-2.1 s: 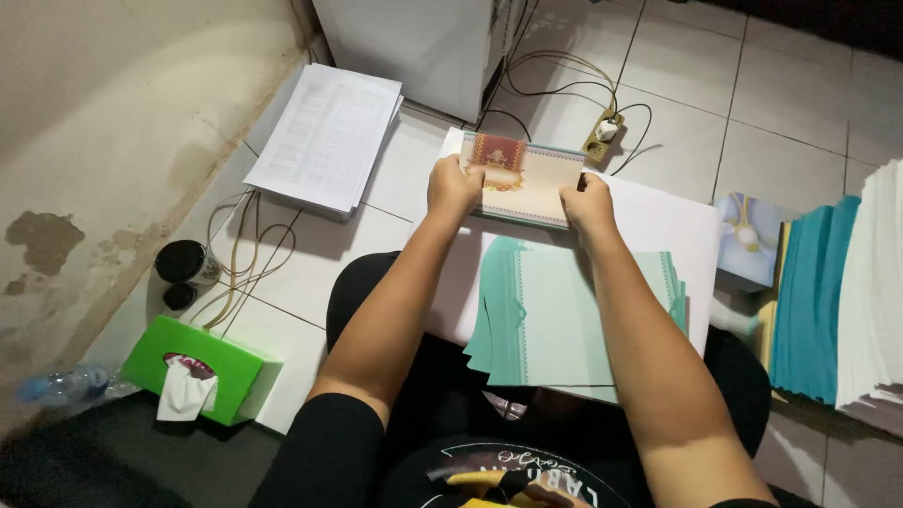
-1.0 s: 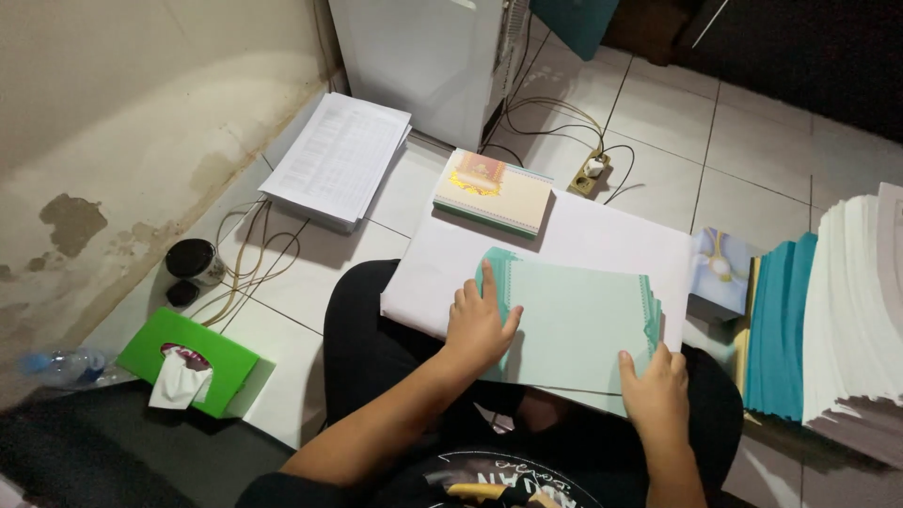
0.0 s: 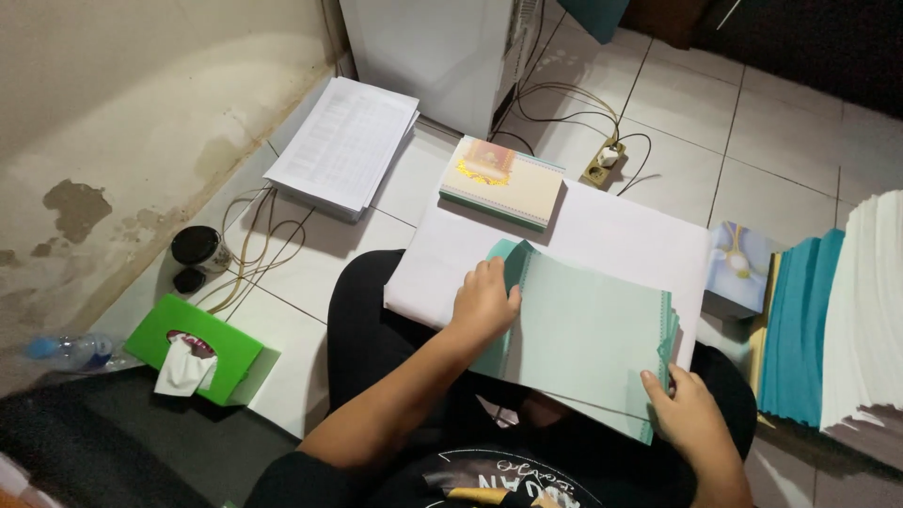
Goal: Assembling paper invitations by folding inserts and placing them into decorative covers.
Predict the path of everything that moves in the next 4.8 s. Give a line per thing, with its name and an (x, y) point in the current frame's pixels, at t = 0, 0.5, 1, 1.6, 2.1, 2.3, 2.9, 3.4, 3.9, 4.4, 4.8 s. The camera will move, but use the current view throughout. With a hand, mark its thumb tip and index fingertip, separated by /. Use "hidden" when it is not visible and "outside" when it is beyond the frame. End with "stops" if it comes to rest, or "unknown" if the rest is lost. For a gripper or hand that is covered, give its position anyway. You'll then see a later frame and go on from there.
stack of mint green invitation sheets: (581, 333) (585, 342) (592, 338) (603, 302) (607, 308) (606, 311) (589, 318) stops
cream and teal invitation cover: hidden hidden hidden hidden hidden hidden hidden hidden hidden (559, 307) (541, 309)
left hand: (513, 290)/(499, 269) (513, 290)/(503, 266) (512, 286)/(489, 245) (508, 292)/(503, 248) (505, 293)/(506, 257) (507, 297)/(511, 267) (524, 289)/(505, 273) (580, 335)/(594, 302) (585, 346)/(590, 299) (557, 330)/(570, 291) (560, 315)/(563, 258)
right hand: (649, 377)/(670, 374) (673, 395)/(661, 389) (657, 386)/(672, 356) (669, 361)/(698, 357) (671, 362)/(688, 354) (664, 365)/(680, 353) (645, 330)/(658, 320) (634, 324)/(649, 311) (638, 354)/(682, 332) (595, 348)/(587, 318) (583, 358)/(579, 315)

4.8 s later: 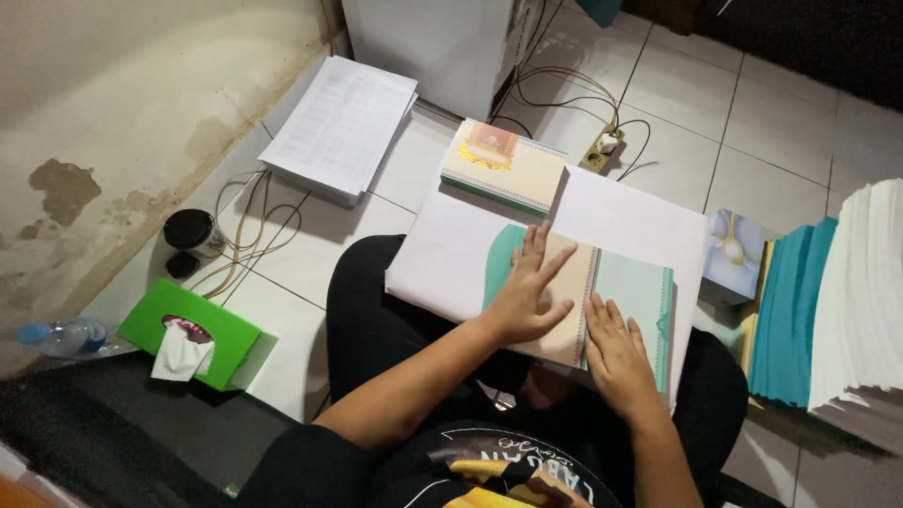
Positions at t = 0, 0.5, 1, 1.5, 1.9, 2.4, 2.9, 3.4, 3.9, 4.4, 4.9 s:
cream and teal invitation cover: (550, 296) (550, 294) (551, 295) (549, 292) (550, 296) (531, 304) (579, 292) (560, 299) stops
left hand: (571, 303)/(575, 245) (573, 307)/(578, 270) (571, 304)/(574, 266) (565, 310)/(571, 264) (564, 344)/(602, 306) (554, 355)/(592, 298) (559, 240)/(555, 239) (565, 302)/(579, 268) stops
right hand: (590, 346)/(587, 303) (592, 298)/(591, 261) (584, 280)/(593, 248) (578, 350)/(595, 308) (675, 314)/(670, 292) (654, 316)/(651, 300) (625, 320)/(634, 298) (621, 316)/(594, 311) (593, 334)/(589, 291) (600, 288)/(592, 251) (591, 330)/(587, 289)

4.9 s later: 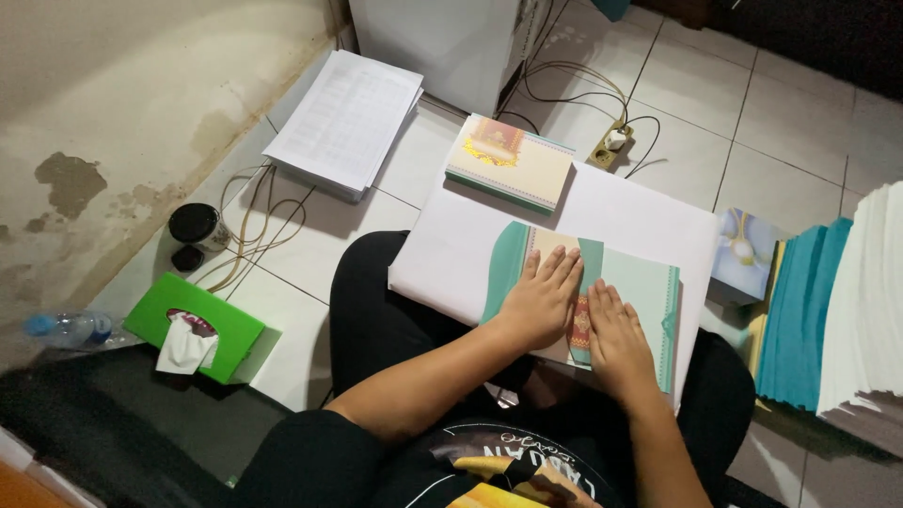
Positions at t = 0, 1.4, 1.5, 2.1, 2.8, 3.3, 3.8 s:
left hand: (572, 300)/(581, 262) (551, 294)/(572, 261) (553, 295)/(577, 264) (571, 303)/(590, 272) stops
right hand: (592, 329)/(589, 288) (602, 332)/(628, 277) (604, 325)/(625, 278) (602, 320)/(597, 298) (586, 282)/(596, 249) (585, 301)/(593, 265) (581, 308)/(595, 275)

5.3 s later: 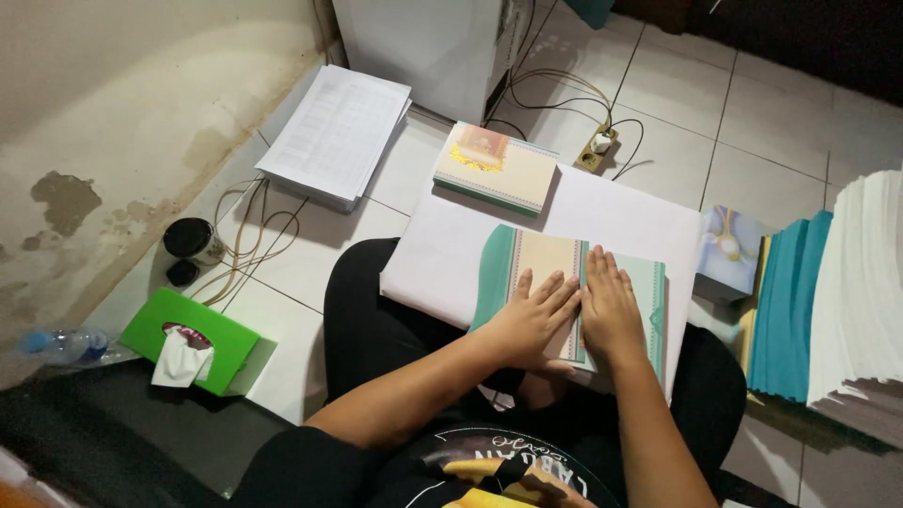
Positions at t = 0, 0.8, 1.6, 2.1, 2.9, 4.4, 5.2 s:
cream and teal invitation cover: (546, 295) (546, 295) (581, 281) (558, 246) (497, 161) stops
left hand: (568, 375)/(579, 293) (555, 364)/(581, 335) (533, 295)/(556, 245) (496, 240)/(499, 227) (576, 298)/(581, 272) (580, 326)/(577, 287) (568, 302)/(574, 302)
right hand: (585, 290)/(587, 253) (612, 277)/(616, 250) (582, 297)/(604, 278) (646, 274)/(626, 271) (597, 287)/(590, 282) (636, 343)/(644, 315) (647, 351)/(660, 314)

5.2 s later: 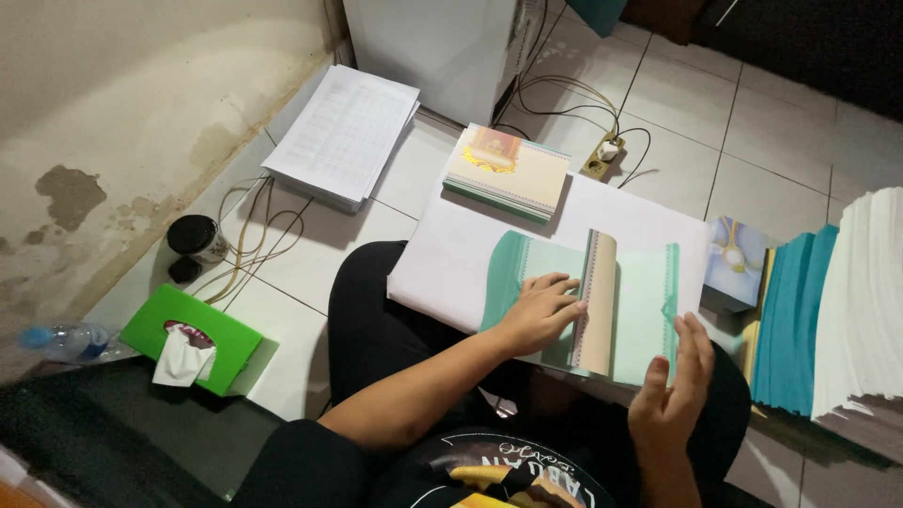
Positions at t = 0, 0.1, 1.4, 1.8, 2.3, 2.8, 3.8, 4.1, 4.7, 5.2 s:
cream and teal invitation cover: (567, 302) (565, 303) (546, 300) (546, 300) (546, 298) (548, 300) (545, 301) (547, 303) (616, 298) (561, 305)
left hand: (580, 308)/(585, 307) (577, 312)/(572, 318) (568, 308)/(571, 271) (570, 308)/(571, 269) (577, 292)/(574, 258) (590, 286)/(600, 257) (585, 281)/(592, 250) (580, 278)/(578, 247) (585, 273)/(594, 265) (559, 291)/(571, 253)
right hand: (662, 359)/(675, 322) (643, 351)/(649, 318) (591, 297)/(588, 261) (592, 322)/(586, 284) (592, 318)/(594, 282) (591, 323)/(596, 287) (583, 378)/(581, 348) (615, 387)/(606, 334) (672, 312)/(693, 299) (596, 325)/(608, 301)

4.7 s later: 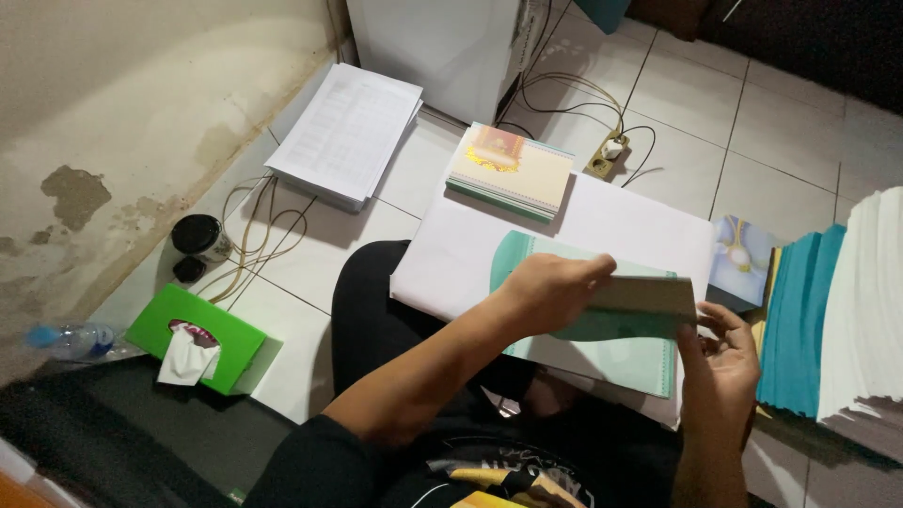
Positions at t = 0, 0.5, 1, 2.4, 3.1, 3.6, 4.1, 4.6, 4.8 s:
cream and teal invitation cover: (621, 305) (564, 310) (547, 308) stops
left hand: (589, 279)/(599, 271) (563, 296)/(575, 258) (571, 308)/(578, 270) (561, 304)/(568, 262) stops
right hand: (677, 320)/(699, 306) (600, 331)/(612, 306) (590, 333)/(577, 294) (586, 358)/(577, 310) (588, 375)/(583, 326) (587, 376)/(580, 327) (586, 351)/(575, 307) (587, 335)/(579, 290) (583, 366)/(578, 319)

